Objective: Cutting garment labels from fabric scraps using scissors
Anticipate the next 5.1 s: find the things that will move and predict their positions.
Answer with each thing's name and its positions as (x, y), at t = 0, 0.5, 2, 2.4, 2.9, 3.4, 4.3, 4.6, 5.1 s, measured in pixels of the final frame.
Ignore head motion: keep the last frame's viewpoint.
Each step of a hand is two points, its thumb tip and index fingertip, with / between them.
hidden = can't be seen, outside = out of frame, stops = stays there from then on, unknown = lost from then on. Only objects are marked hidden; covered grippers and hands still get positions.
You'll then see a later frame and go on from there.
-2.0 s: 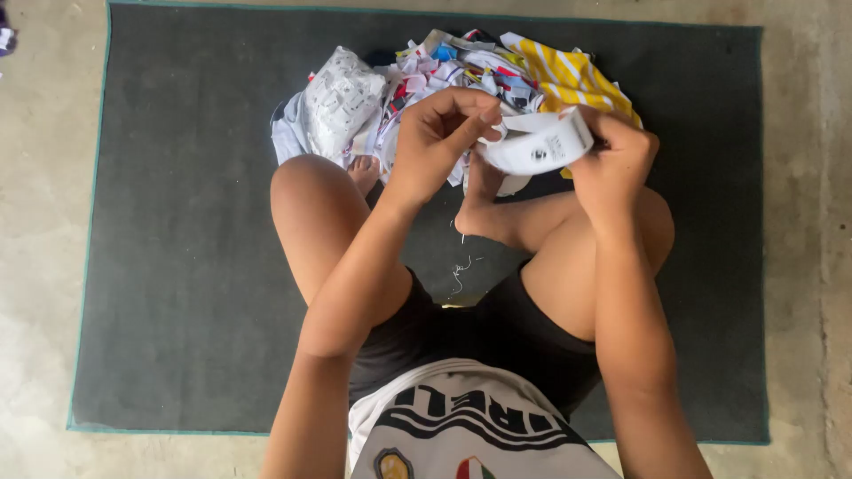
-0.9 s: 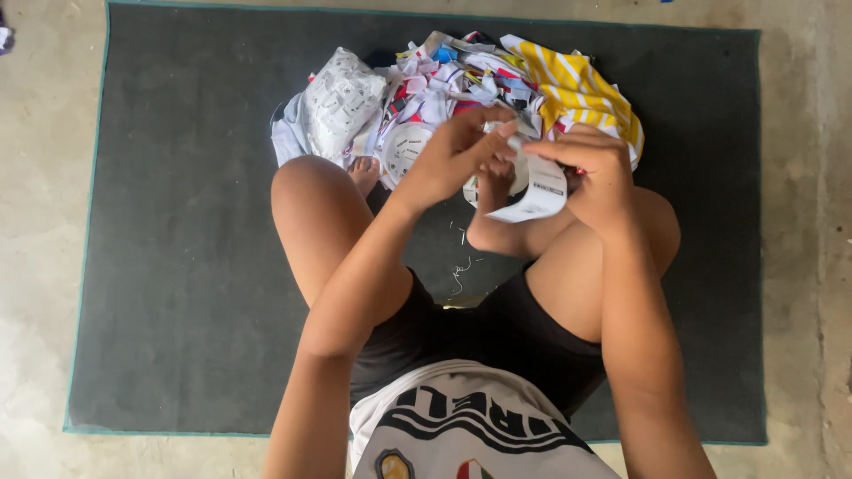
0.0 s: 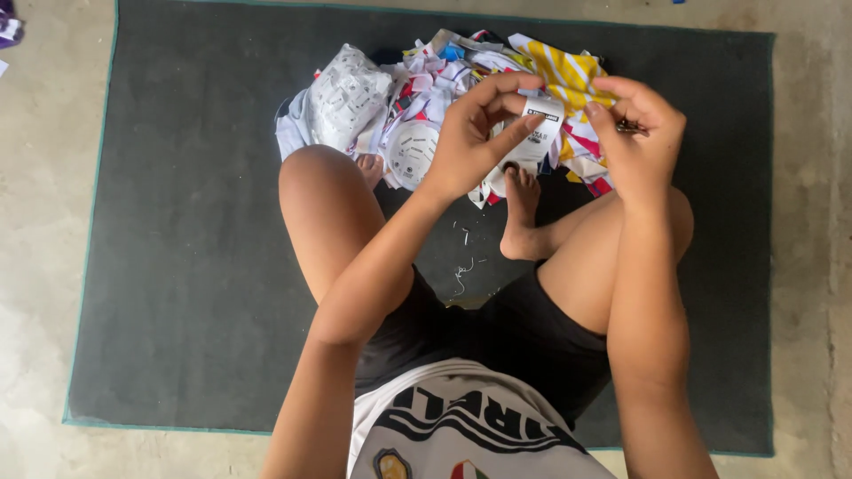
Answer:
red and green thread snips: (628, 128) (577, 150) (565, 124) (516, 144) (470, 125) (455, 97) (457, 101) (462, 95) (437, 105)
white printed label strip: (535, 133) (530, 136) (508, 128) (497, 153) (450, 91) (450, 66) (449, 64) (440, 58) (418, 66)
small roll of white labels: hidden hidden hidden (480, 114) (480, 114) (480, 114) (474, 131) (486, 105) (495, 90)
left hand: (538, 121)/(538, 82) (530, 121)/(533, 95) (495, 111)/(503, 116) (515, 139)/(505, 149) (458, 121)/(455, 134) (443, 91)/(446, 103) (448, 91)/(456, 104) (436, 83)/(443, 98) (403, 85)/(413, 118)
right hand: (591, 103)/(592, 86) (536, 161)/(550, 155) (540, 135)/(553, 105) (504, 196)/(495, 135) (542, 140)/(549, 124) (500, 131)/(495, 132) (479, 147)/(494, 140) (481, 133)/(508, 124) (497, 127)/(523, 112)

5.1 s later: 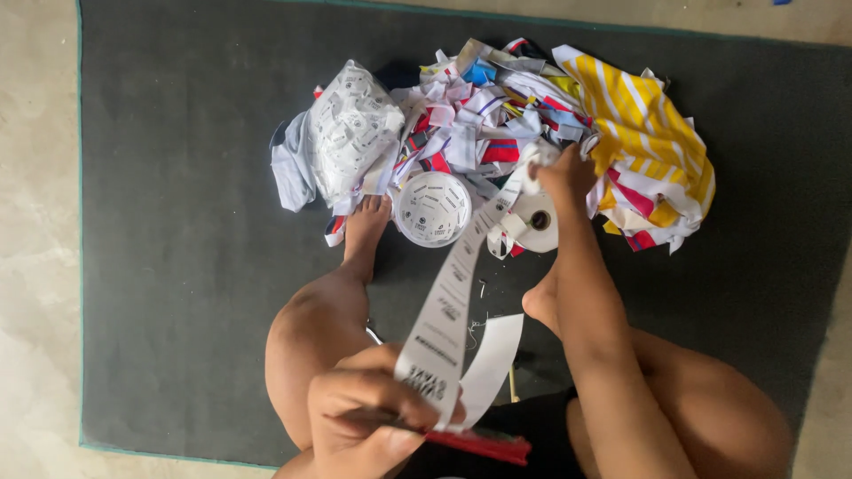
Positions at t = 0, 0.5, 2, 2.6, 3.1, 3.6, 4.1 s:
red and green thread snips: (466, 440) hidden (552, 267) (587, 297) (614, 277) (635, 296) (598, 298)
white printed label strip: (441, 333) (429, 364) (508, 356) (527, 308) (538, 332) (551, 366) (554, 363)
left hand: (415, 432)/(429, 422) (385, 199)/(386, 188) (550, 312)/(522, 336) (504, 271)/(495, 231) (549, 319)/(558, 286) (562, 371)/(570, 319) (562, 361)/(583, 320)
right hand: (533, 176)/(566, 157) (537, 164)/(562, 156) (529, 295)/(542, 255) (548, 328)/(570, 318) (574, 301)/(591, 295) (589, 289)/(644, 323) (607, 296)/(624, 329)

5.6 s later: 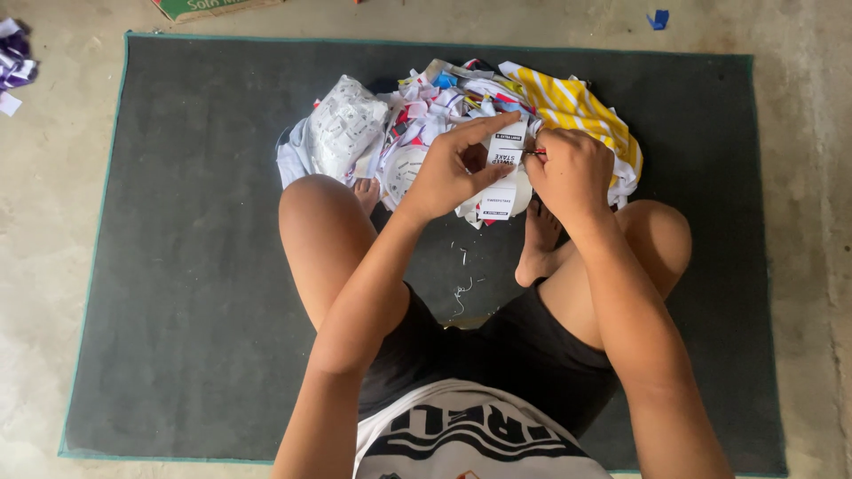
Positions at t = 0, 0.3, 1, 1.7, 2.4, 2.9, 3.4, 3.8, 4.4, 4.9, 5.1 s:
red and green thread snips: (531, 152) (530, 151) (531, 149) (528, 150) (523, 150) (524, 152) (547, 142) (565, 113) (575, 119) (572, 121) (564, 127)
white printed label strip: (503, 166) (503, 165) (501, 165) (500, 165) (501, 166) (502, 163) (501, 128) (519, 133) (517, 151) (516, 147) (510, 149)
cut white garment label: hidden hidden hidden hidden hidden hidden (496, 180) (492, 185) (408, 163) hidden hidden
left hand: (508, 170)/(516, 116) (507, 171)/(518, 116) (505, 169)/(514, 114) (505, 169)/(514, 115) (506, 171)/(514, 115) (509, 174)/(518, 118) (503, 166)/(505, 105) (500, 161)/(511, 108) (403, 162)/(411, 160) (410, 157)/(405, 154) (413, 167)/(401, 158)
right hand: (538, 152)/(550, 165) (540, 153)/(549, 166) (539, 148)/(550, 162) (535, 150)/(544, 154) (534, 151)/(544, 158) (535, 150)/(542, 162) (528, 139)/(550, 152) (526, 132)/(542, 111) (540, 128)/(555, 109) (539, 133)/(551, 112) (535, 134)/(549, 115)

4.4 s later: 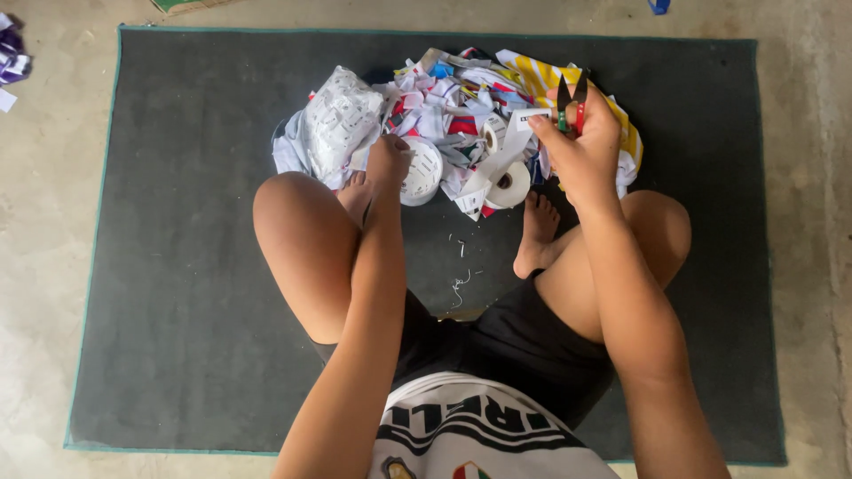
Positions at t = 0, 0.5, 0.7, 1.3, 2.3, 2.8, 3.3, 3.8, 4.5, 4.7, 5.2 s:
red and green thread snips: (571, 106) (568, 109) (560, 115) (566, 113) (519, 154) (528, 144) (525, 152) stops
white printed label strip: (513, 140) (511, 136) (506, 138) (515, 136) (464, 121) (488, 149) (495, 158) stops
left hand: (400, 154)/(408, 152) (407, 149)/(403, 146) (411, 159)/(399, 150) (418, 140)/(404, 135) (469, 114)/(462, 66) (496, 159)/(502, 92) (501, 168)/(513, 102) stops
right hand: (535, 116)/(551, 96) (535, 121)/(547, 99) (530, 122)/(545, 103) (539, 122)/(554, 104) (499, 179)/(497, 142) (514, 155)/(545, 159) (526, 151)/(543, 164) (525, 151)/(538, 159) stops

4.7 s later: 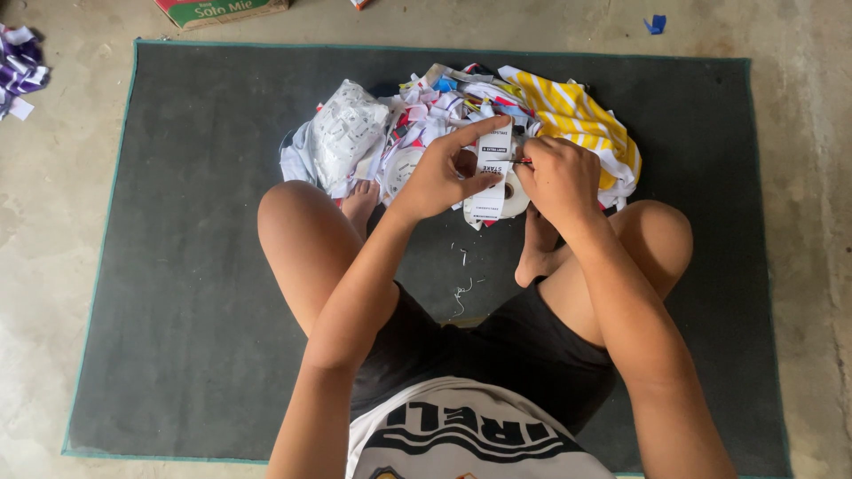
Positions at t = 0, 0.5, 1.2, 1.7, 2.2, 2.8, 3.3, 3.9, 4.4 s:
red and green thread snips: (516, 161) (517, 162) (514, 163) (564, 132) (590, 116) (604, 123) (549, 156) (534, 171) (535, 179)
white printed label strip: (491, 168) (491, 167) (496, 166) (490, 140) (542, 140) (556, 146) (513, 144) (467, 136) (458, 131)
cut white garment label: hidden hidden hidden (485, 188) (476, 176) (417, 168) hidden hidden hidden
left hand: (496, 176)/(509, 114) (497, 177)/(510, 113) (502, 180)/(516, 117) (495, 177)/(502, 111) (481, 158)/(479, 112) (426, 169)/(417, 153) (520, 154)/(510, 96) (459, 131)/(432, 79) (437, 107)/(365, 52)
right hand: (525, 160)/(536, 169) (525, 158)/(534, 167) (524, 164)/(528, 168) (537, 133)/(561, 113) (555, 134)/(577, 92) (569, 138)/(590, 102) (514, 159)/(526, 115) (507, 183)/(508, 137) (520, 194)/(513, 162)

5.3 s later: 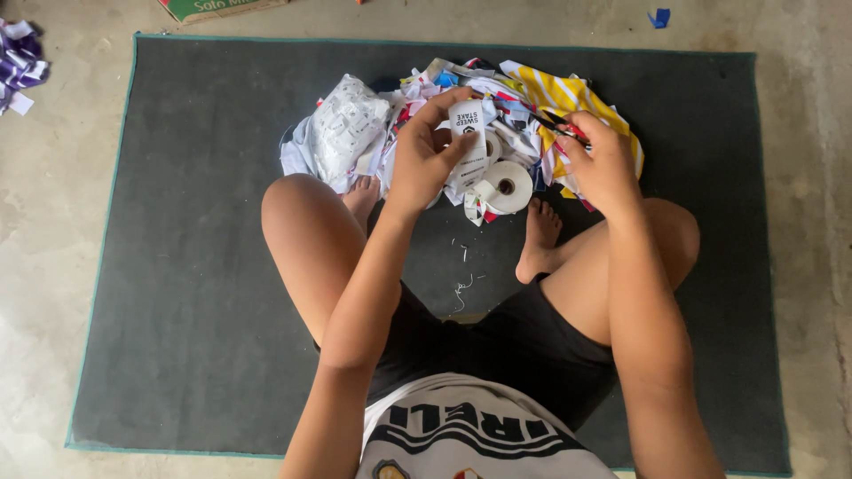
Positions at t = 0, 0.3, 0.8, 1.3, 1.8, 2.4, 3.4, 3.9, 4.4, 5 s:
red and green thread snips: (562, 128) (553, 130) (555, 145) (560, 143) (549, 137) (543, 148) (529, 152) stops
white printed label strip: (467, 137) (480, 142) (492, 152) (506, 145) (507, 150) (507, 157) stops
left hand: (473, 135)/(469, 95) (490, 146)/(484, 96) (497, 147)/(487, 94) (510, 157)/(505, 104) (512, 158)/(512, 115) (516, 165)/(519, 118) (519, 173)/(526, 122) stops
right hand: (563, 137)/(561, 121) (541, 140)/(549, 117) (517, 156)/(518, 143) (523, 155)/(522, 153) (530, 145)/(556, 148) (539, 126)/(551, 114) (538, 138)/(537, 136) (544, 146)/(539, 140) (544, 140)/(536, 130) (542, 137)/(532, 125)

